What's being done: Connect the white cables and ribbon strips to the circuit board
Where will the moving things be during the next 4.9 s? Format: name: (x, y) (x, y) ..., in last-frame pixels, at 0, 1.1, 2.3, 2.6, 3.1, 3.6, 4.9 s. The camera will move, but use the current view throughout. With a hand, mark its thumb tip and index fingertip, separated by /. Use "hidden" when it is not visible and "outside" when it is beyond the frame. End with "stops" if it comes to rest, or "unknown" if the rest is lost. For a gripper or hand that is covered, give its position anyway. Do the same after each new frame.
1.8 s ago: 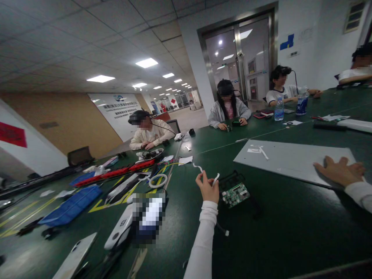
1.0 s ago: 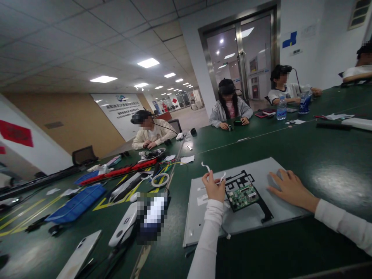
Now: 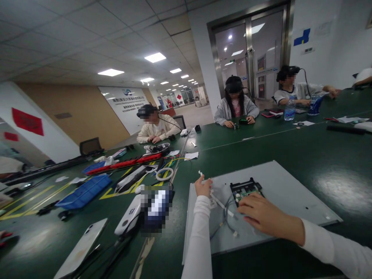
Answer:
long white ribbon strip: (220, 202) (253, 160) (257, 152) (279, 171) (274, 182) (270, 177) (266, 202)
white ribbon strip: (201, 174) (214, 171) (220, 175) (233, 170) (247, 186) (248, 183) (240, 188)
left hand: (211, 179)/(205, 175) (217, 178)/(215, 175) (219, 188)/(220, 180) (232, 187)/(233, 179) (246, 195)/(247, 190) (245, 194)/(246, 190) unknown
right hand: (248, 218)/(239, 214) (269, 160)/(266, 158) (264, 170)/(263, 166) (263, 170)/(261, 168) (259, 177)/(255, 177) (258, 178)/(257, 181) (252, 188)/(249, 186)

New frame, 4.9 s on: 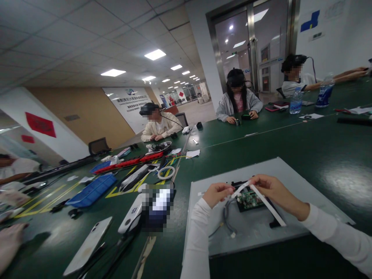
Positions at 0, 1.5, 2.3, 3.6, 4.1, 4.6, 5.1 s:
long white ribbon strip: (268, 205) (249, 255) (250, 256) (250, 256) (250, 256) (240, 240) (238, 196)
white ribbon strip: (239, 189) (230, 209) (229, 208) (231, 209) (229, 208) (228, 207) (227, 201)
right hand: (253, 189)/(250, 187) (248, 230)/(247, 233) (248, 231)/(248, 235) (250, 234)/(248, 236) (249, 234)/(248, 236) (247, 224)/(249, 224) (250, 198)/(254, 202)

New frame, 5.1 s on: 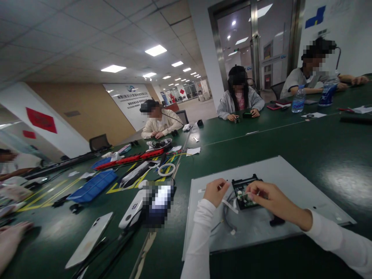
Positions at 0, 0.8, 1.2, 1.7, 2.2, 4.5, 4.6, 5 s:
long white ribbon strip: (238, 194) (257, 182) (271, 205) (278, 201) (277, 201) (267, 205) stops
short white ribbon strip: hidden hidden hidden hidden hidden hidden (264, 245) (234, 179)
left hand: (230, 184)/(230, 189) (239, 184)/(238, 186) (256, 205)/(260, 206) (260, 221)/(268, 210) (262, 223)/(268, 211) unknown
right hand: (251, 196)/(255, 200) (272, 190)/(277, 192) (288, 208)/(290, 207) (288, 204)/(289, 202) (284, 202)/(287, 201) (282, 206)/(289, 205) stops

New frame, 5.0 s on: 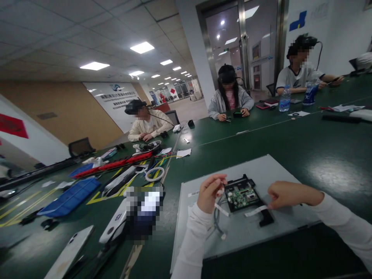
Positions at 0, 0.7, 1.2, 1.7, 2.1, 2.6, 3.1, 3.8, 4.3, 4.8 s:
long white ribbon strip: (257, 211) (255, 219) stops
short white ribbon strip: (223, 184) (212, 186) (221, 186) (224, 183) (219, 176) (223, 187) (224, 183) (223, 181) (225, 184) (226, 187)
left hand: (222, 182)/(226, 178) (210, 186)/(212, 177) (219, 190)/(219, 178) (223, 192)/(221, 178) (217, 182)/(216, 179) (221, 189)/(221, 189) (224, 191)/(223, 191) (219, 188)/(221, 186) (221, 192)/(222, 193) (221, 193)/(221, 195)
right hand: (272, 206)/(279, 203) (271, 201)/(276, 199) (250, 185)/(250, 185) (226, 176)/(226, 176) (223, 171)/(223, 169) (227, 177)/(227, 177) (228, 175)/(228, 175) (229, 174)/(228, 174) (230, 178)/(229, 178) (230, 180)/(229, 180)

